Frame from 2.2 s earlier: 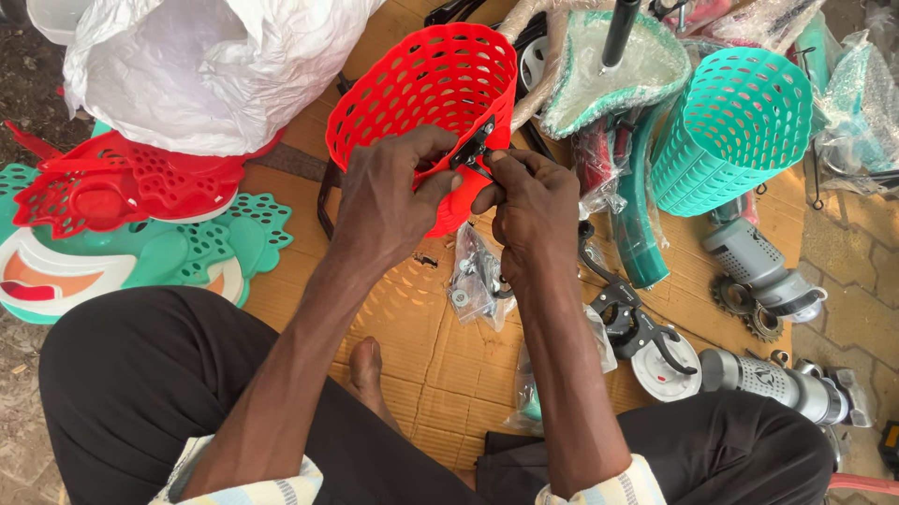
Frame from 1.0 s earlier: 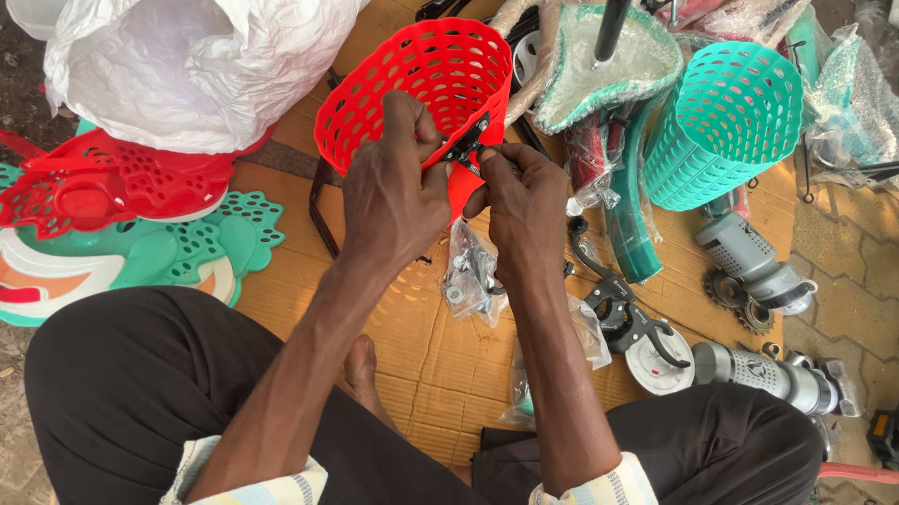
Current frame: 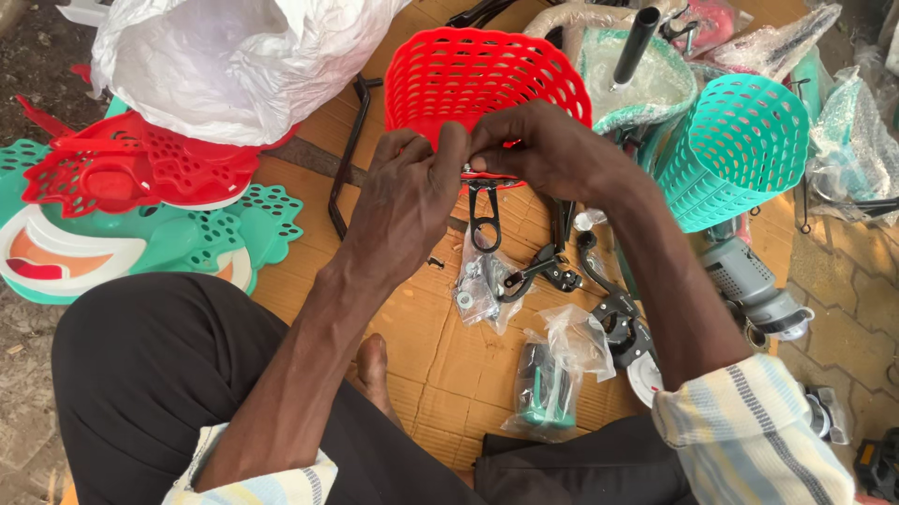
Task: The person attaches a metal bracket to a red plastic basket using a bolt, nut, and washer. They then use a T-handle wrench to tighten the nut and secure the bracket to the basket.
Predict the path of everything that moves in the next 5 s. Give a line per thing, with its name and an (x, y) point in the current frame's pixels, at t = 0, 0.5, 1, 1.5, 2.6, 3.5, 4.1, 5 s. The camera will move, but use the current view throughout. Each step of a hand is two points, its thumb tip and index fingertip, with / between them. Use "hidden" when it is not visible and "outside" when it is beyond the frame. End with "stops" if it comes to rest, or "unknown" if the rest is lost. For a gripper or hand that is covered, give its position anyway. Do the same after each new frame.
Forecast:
red plastic basket: (486, 98) (484, 99) (483, 99) (482, 98) (479, 102) (477, 102) (468, 104) (424, 114)
black metal bracket: (483, 210) (484, 209) (478, 210) (474, 210) (479, 211) (475, 213) (473, 211) (498, 170)
left hand: (441, 177)/(454, 147) (440, 175)/(453, 137) (437, 174)/(447, 123) (434, 172)/(446, 133) (429, 179)/(444, 135) (429, 182)/(440, 148) (430, 196)/(445, 169) (453, 198)/(442, 181)
right hand: (479, 168)/(468, 163) (472, 165)/(461, 166) (456, 163)/(459, 171) (460, 161)/(457, 169) (457, 162)/(465, 167) (459, 168)/(460, 174) (476, 186)/(478, 166) (579, 192)/(569, 170)

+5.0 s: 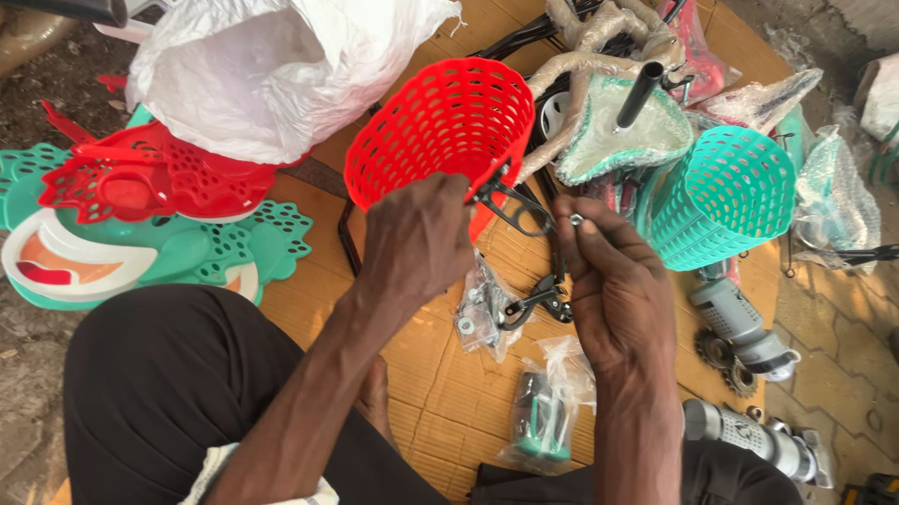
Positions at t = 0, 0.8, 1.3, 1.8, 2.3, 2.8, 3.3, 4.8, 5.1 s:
small silver nut: (576, 220) (492, 203) stops
left hand: (464, 224)/(455, 207) (477, 215)/(469, 200) stops
right hand: (587, 227)/(578, 205) (499, 206)/(504, 196) (496, 210)/(502, 198) (501, 214)/(507, 207) stops

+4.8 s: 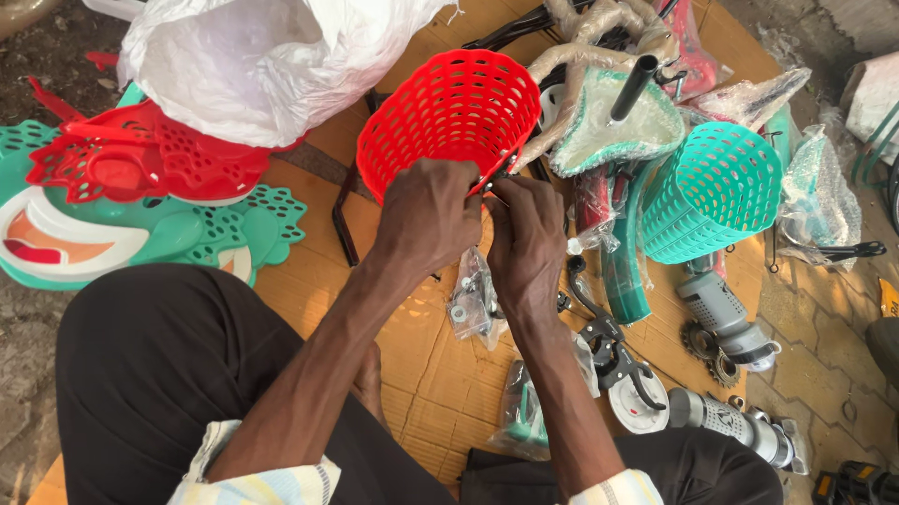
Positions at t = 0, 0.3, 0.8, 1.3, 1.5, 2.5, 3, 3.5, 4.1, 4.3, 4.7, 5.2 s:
red plastic basket: (449, 129) (452, 131) (452, 130) (450, 130) (451, 130) (449, 129) (449, 130) (455, 138) (498, 137) (493, 138) (427, 164) (422, 173)
black metal bracket: (500, 171) (502, 174) (502, 172) (501, 173) (502, 173) (499, 172) (497, 172) (510, 159) (479, 191) (476, 191) (482, 186) (477, 195)
small silver nut: (489, 189) (490, 189) (491, 189) (491, 190) hidden hidden hidden hidden (450, 211) (447, 210) (455, 211) hidden
left hand: (475, 196)/(462, 198) (475, 202)/(460, 204) (474, 200)/(459, 203) (475, 198)/(461, 201) (476, 202)/(464, 203) (474, 204)/(464, 199) (474, 201)/(462, 200) (491, 193)/(473, 185) (436, 101)/(454, 166) (434, 98)/(460, 163) (447, 109)/(436, 169) (465, 134)/(457, 173)
right hand: (494, 200)/(500, 189) (494, 198)/(504, 188) (494, 201)/(504, 188) (495, 197)/(506, 184) (494, 197)/(502, 186) (492, 198)/(495, 188) (497, 201)/(494, 185) (547, 171)/(534, 176) (493, 215)/(489, 209) (490, 212)/(486, 207) (501, 207)/(522, 178) (494, 245)/(473, 210)

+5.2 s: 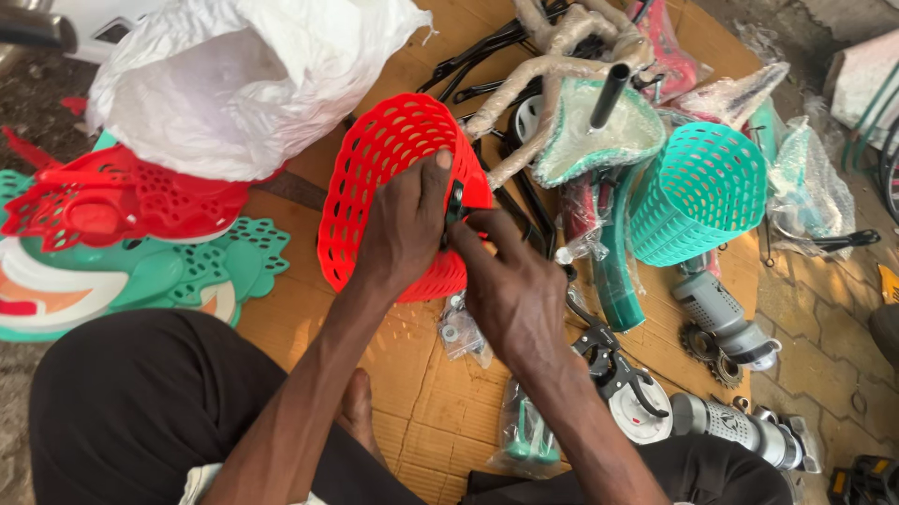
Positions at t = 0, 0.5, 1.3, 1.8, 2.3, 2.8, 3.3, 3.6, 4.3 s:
red plastic basket: (402, 196) (413, 189) (412, 215) (417, 201) (423, 183) (422, 183) (430, 183) stops
black metal bracket: (458, 215) (456, 221) (395, 186) (436, 203) (483, 222) (485, 211) (508, 229) (506, 229) (514, 239)
metal T-handle socket wrench: hidden hidden hidden hidden hidden hidden (588, 226) (556, 229) (568, 239)
grey water bottle with holder: (735, 428) (735, 428) (730, 433) (707, 400) stops
left hand: (441, 156)/(437, 193) (462, 183)/(426, 202) (390, 164)/(389, 190) unknown
right hand: (479, 263)/(455, 230) (466, 276)/(466, 240) (784, 468)/(770, 464) (775, 504)/outside (765, 453)/(769, 460) (888, 377)/(867, 366) (589, 242)/(586, 233) (557, 236)/(553, 218) (571, 252)/(547, 223)

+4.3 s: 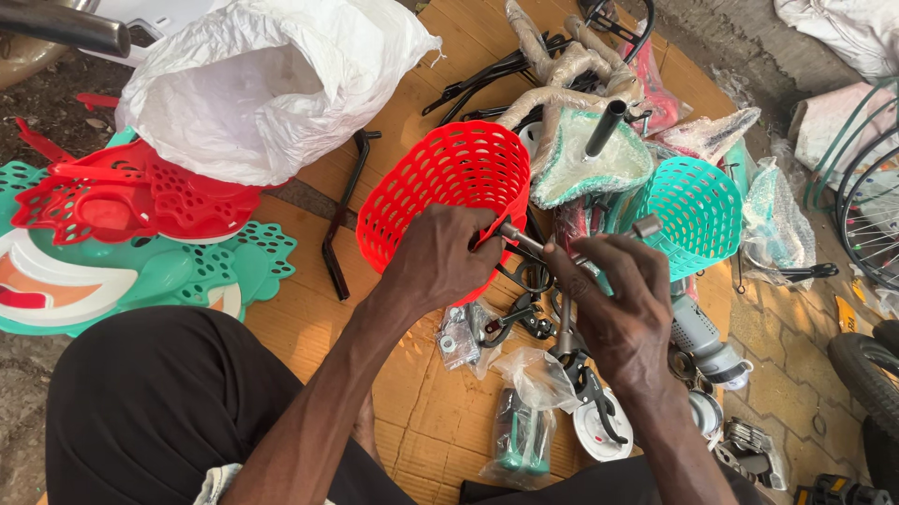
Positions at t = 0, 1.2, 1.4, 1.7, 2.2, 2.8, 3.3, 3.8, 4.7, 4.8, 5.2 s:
red plastic basket: (445, 205) (445, 200) (433, 196) (438, 197) (470, 204) (458, 192) (457, 193) (452, 189) (421, 170) stops
black metal bracket: (517, 260) (498, 227) (469, 196) (463, 190) (521, 270) (511, 266) (513, 262) (510, 258) (492, 235) stops
metal T-handle socket wrench: (569, 262) (569, 266) (590, 264) (582, 278) (518, 331) hidden hidden hidden hidden (548, 318) (576, 287)
left hand: (498, 238)/(490, 237) (476, 248)/(470, 233) (445, 220)/(431, 214) (438, 213)/(423, 206) (481, 292)/(482, 280) (477, 281)/(493, 230) (476, 279)/(485, 247) (474, 272)/(485, 236) (472, 218)/(459, 196) (474, 219)/(460, 204) (474, 220)/(464, 209)
right hand: (571, 275)/(551, 247) (575, 285)/(571, 252) (586, 278)/(589, 251) (574, 289)/(578, 268) (524, 334)/(529, 341) (518, 242)/(521, 239) (512, 251)/(517, 245) (521, 249)/(523, 238) (531, 329)/(540, 305) (542, 323)/(546, 306) (584, 298)/(585, 278)

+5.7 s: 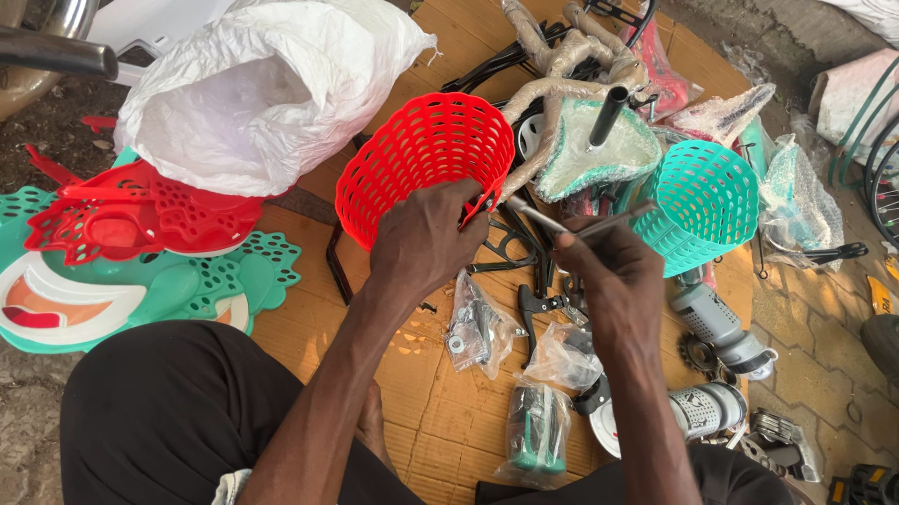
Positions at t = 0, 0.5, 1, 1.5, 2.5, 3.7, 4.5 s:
red plastic basket: (424, 170) (431, 172) (434, 173) (434, 171) (445, 172) (445, 173) (455, 181)
metal T-handle socket wrench: (573, 236) (557, 242) (552, 251) (553, 255) (589, 298) (525, 344) (502, 355)
left hand: (483, 216)/(471, 204) (488, 217)/(473, 213) (493, 221)/(480, 215) (490, 223)/(476, 218) (474, 247)/(467, 225) (478, 247)/(466, 229) (490, 266)/(473, 246)
right hand: (564, 238)/(567, 229) (566, 234)/(558, 233) (560, 259)/(562, 242) (563, 249)/(551, 248) (591, 293)/(585, 283) (515, 328)/(520, 315) (502, 249)/(492, 256)

